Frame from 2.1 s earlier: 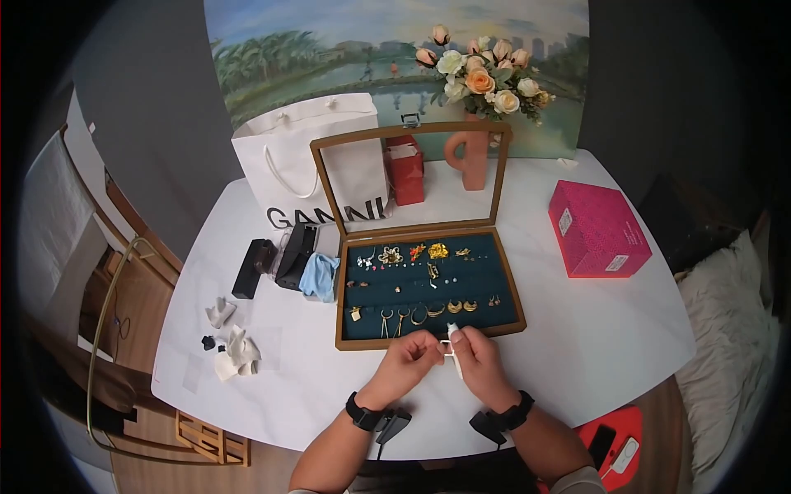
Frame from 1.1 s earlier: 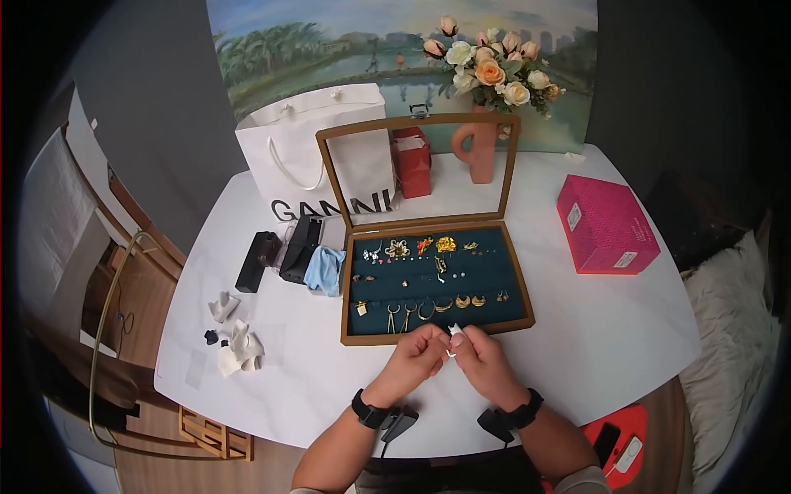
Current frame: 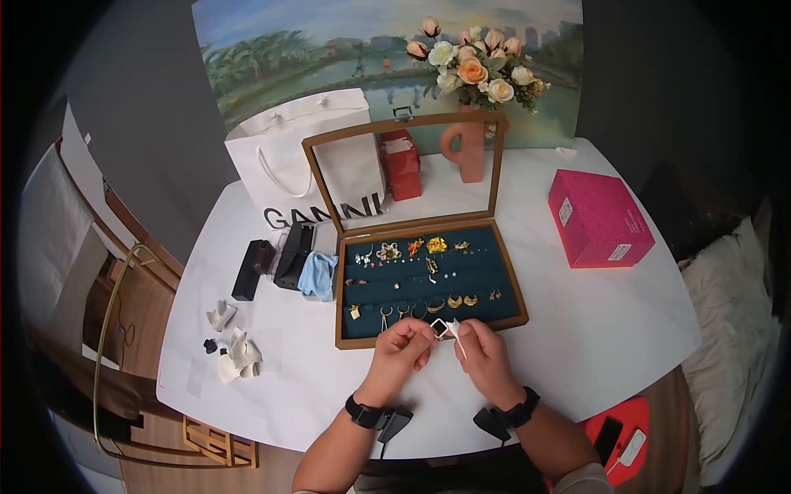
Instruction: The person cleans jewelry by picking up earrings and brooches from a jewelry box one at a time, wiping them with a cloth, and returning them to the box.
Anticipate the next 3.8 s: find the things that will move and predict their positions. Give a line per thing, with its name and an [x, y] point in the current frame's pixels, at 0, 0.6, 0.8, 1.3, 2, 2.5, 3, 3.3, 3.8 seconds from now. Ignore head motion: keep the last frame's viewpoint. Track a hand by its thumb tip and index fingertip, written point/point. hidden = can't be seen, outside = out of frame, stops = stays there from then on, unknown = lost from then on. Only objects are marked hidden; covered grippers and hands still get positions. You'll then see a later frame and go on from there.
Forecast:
white cleaning cloth: [455, 331] [446, 339] [456, 329] [449, 338] [446, 350] [442, 348] [448, 345] [451, 341] [444, 347]
white square earring: [439, 329] [443, 331] [449, 339] [447, 343] [450, 356] [446, 332] [444, 338] [441, 335] [435, 329]
left hand: [431, 334]/[433, 338] [436, 341]/[440, 344] [442, 344]/[443, 350] [441, 341]/[443, 350] [444, 352]/[445, 359] [435, 335]/[438, 344] [439, 343]/[440, 351] [435, 338]/[435, 347] [423, 333]/[426, 336]

